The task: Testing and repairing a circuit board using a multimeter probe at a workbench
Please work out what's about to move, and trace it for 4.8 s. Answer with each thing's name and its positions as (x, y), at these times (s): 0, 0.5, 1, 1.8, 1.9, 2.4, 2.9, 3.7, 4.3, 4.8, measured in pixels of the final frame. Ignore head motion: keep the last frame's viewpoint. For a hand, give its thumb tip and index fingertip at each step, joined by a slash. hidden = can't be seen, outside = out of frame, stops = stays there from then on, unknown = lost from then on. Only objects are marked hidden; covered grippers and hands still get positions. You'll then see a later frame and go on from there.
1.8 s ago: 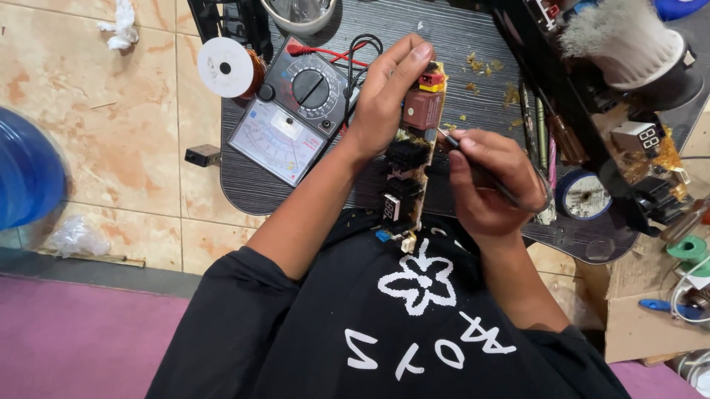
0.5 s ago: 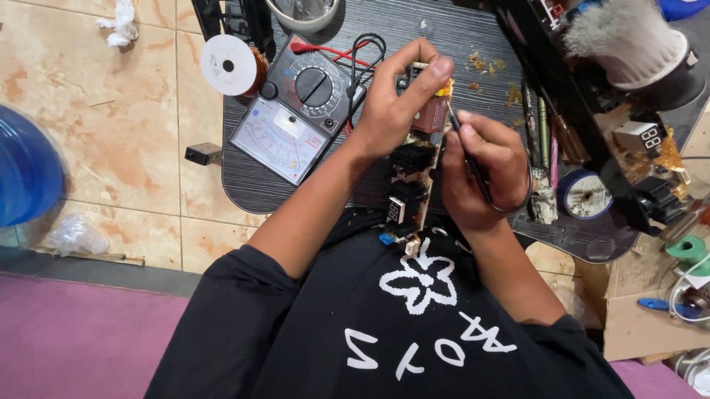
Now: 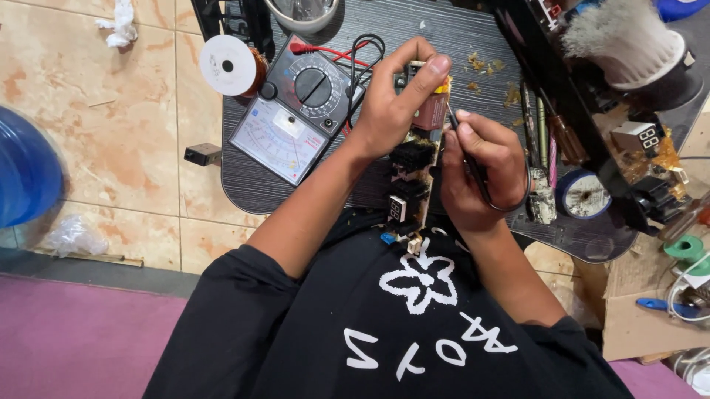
black multimeter probe: (469, 156) (466, 164) (467, 163) (473, 156) (468, 167) (474, 157) (473, 167) (473, 162) (483, 160) (519, 127)
left hand: (444, 61)/(432, 83) (438, 56)/(430, 81) (439, 61)/(434, 83) (447, 62)/(435, 83) (442, 60)/(437, 82) (444, 60)/(433, 81) (450, 63)/(435, 84) (444, 62)/(437, 80) (443, 58)/(434, 81) (456, 73)/(437, 83)
right hand: (452, 135)/(462, 135) (450, 141)/(457, 145) (452, 141)/(461, 141) (457, 132)/(465, 134) (454, 142)/(462, 144) (457, 134)/(465, 135) (459, 146)/(468, 148) (458, 137)/(465, 141) (465, 138)/(472, 131) (486, 115)/(480, 109)

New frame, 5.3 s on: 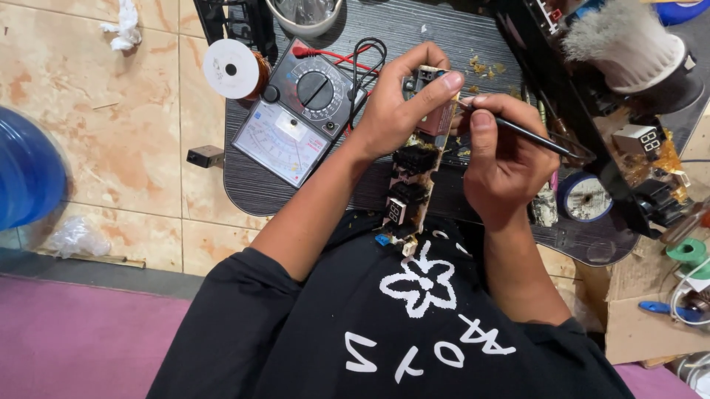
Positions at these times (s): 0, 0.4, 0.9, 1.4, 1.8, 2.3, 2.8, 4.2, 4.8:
black multimeter probe: (517, 129) (512, 133) (511, 138) (507, 149) (519, 135) (513, 131) (523, 139) (453, 151) (497, 133)
left hand: (461, 76)/(443, 85) (457, 77)/(437, 85) (458, 77)/(439, 82) (458, 76)/(439, 82) (459, 78)/(439, 86) (459, 79)/(438, 87) (440, 66)/(435, 86) (453, 67)/(435, 80) (447, 67)/(433, 85)
right hand: (487, 113)/(479, 103) (486, 115)/(475, 105) (485, 121)/(475, 113) (476, 134)/(469, 127) (483, 120)/(475, 113) (482, 112)/(477, 100) (496, 124)/(471, 105) (433, 148)/(458, 89) (462, 123)/(469, 98)

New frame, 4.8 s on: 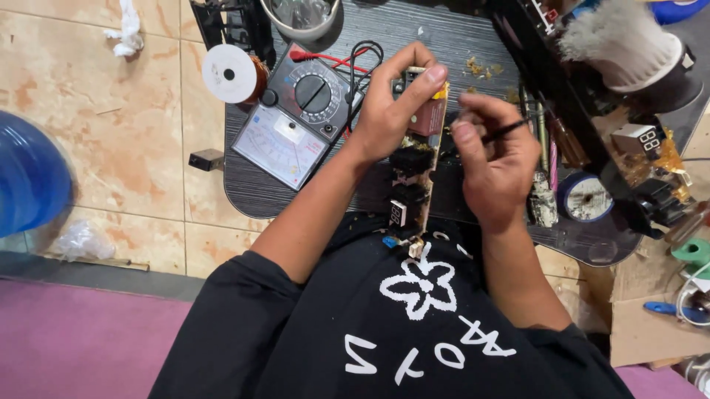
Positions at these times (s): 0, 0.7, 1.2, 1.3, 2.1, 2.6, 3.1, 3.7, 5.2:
long circuit board with digital display: (415, 162) (417, 163) (420, 165) (419, 164) (427, 163) stops
black multimeter probe: (494, 134) (481, 113) (503, 112) (491, 131) (527, 163) (503, 171) (504, 161) (495, 166) (497, 166)
left hand: (440, 69)/(428, 87) (451, 77)/(434, 89) (452, 76)/(439, 90) (449, 76)/(437, 87) (450, 87)/(438, 86) (457, 90)/(444, 86) (455, 87)/(445, 85) (456, 86)/(447, 82) (461, 88)/(451, 88)
right hand: (458, 124)/(465, 99) (455, 94)/(449, 117) (482, 90)/(452, 92) (452, 116)/(455, 102) (508, 147)/(508, 148) (479, 157)/(480, 152) (481, 149)/(479, 148) (472, 155)/(473, 153) (475, 152)/(473, 151)

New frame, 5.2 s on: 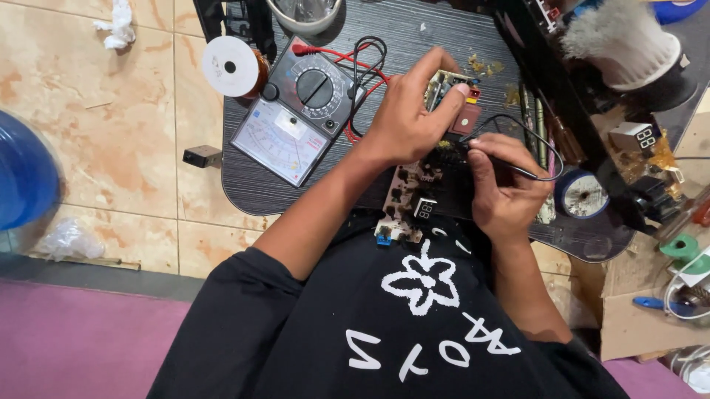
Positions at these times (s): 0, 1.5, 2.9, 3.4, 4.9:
right hand: (478, 148)/(475, 147) (472, 149)/(470, 146) (474, 150)/(469, 149) (479, 157)/(479, 152) (494, 155)/(486, 156)

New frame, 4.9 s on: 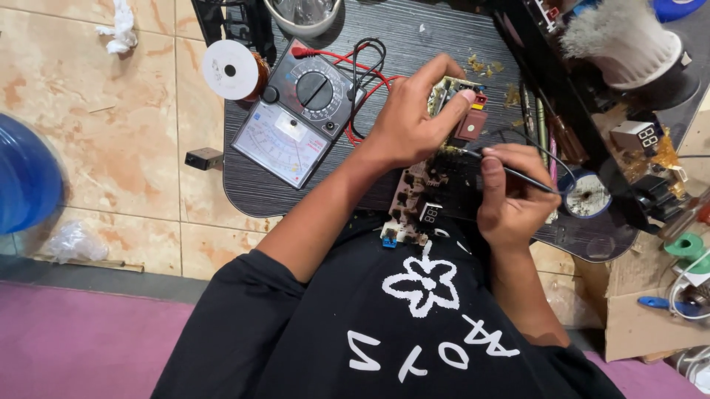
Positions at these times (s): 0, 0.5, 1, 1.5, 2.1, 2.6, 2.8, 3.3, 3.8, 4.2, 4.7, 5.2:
long circuit board with digital display: (434, 163) (434, 162) (436, 163) (470, 123) (458, 127) (462, 139) (463, 123) (459, 116) (506, 122) (498, 122) (484, 84) (455, 57)
black multimeter probe: (509, 171) (494, 172) (508, 180) (564, 157) (543, 176) (568, 150) (589, 140) (591, 150) (630, 170) (579, 165) (484, 192) (462, 187)
left hand: (468, 91)/(459, 90) (470, 92)/(458, 90) (472, 89)/(452, 93) (421, 108)/(423, 76) (393, 84)/(407, 60) (386, 70)/(411, 74) (369, 74)/(395, 73) (345, 111)/(364, 101) (417, 167)/(425, 148) (419, 186)/(412, 152) (410, 146)/(439, 120) (382, 90)/(419, 20)
right hand: (493, 155)/(485, 156) (474, 153)/(473, 150) (492, 164)/(480, 155) (526, 163)/(544, 132) (510, 146)/(509, 146) (589, 134)/(561, 103) (591, 158)/(609, 132) (549, 137)/(589, 121) (611, 127)/(655, 104) (576, 144)/(584, 121) (445, 190)/(460, 161) (419, 184)/(426, 175)

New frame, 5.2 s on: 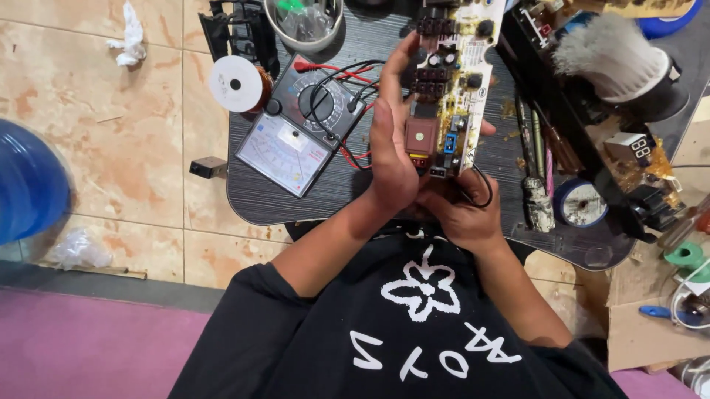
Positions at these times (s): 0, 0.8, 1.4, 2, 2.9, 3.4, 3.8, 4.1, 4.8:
long circuit board with digital display: (451, 72) (431, 72) (443, 76) (429, 76) stops
black multimeter probe: (461, 195) (473, 162) (490, 176) (459, 174) (452, 171) (459, 173) (464, 170) (463, 165) (478, 160)
left hand: (381, 103)/(418, 37) (405, 115)/(402, 54) (414, 118)/(428, 77) (415, 115)/(421, 85) (420, 127)/(423, 87) (411, 123)/(418, 87) stops
right hand: (419, 192)/(426, 184) (444, 184)/(478, 127) (492, 182)/(487, 170) (452, 172)/(455, 162) (449, 166)/(451, 157) (450, 157)/(447, 146) (453, 156)/(451, 147) (453, 157)/(455, 147) (465, 152)/(460, 143)

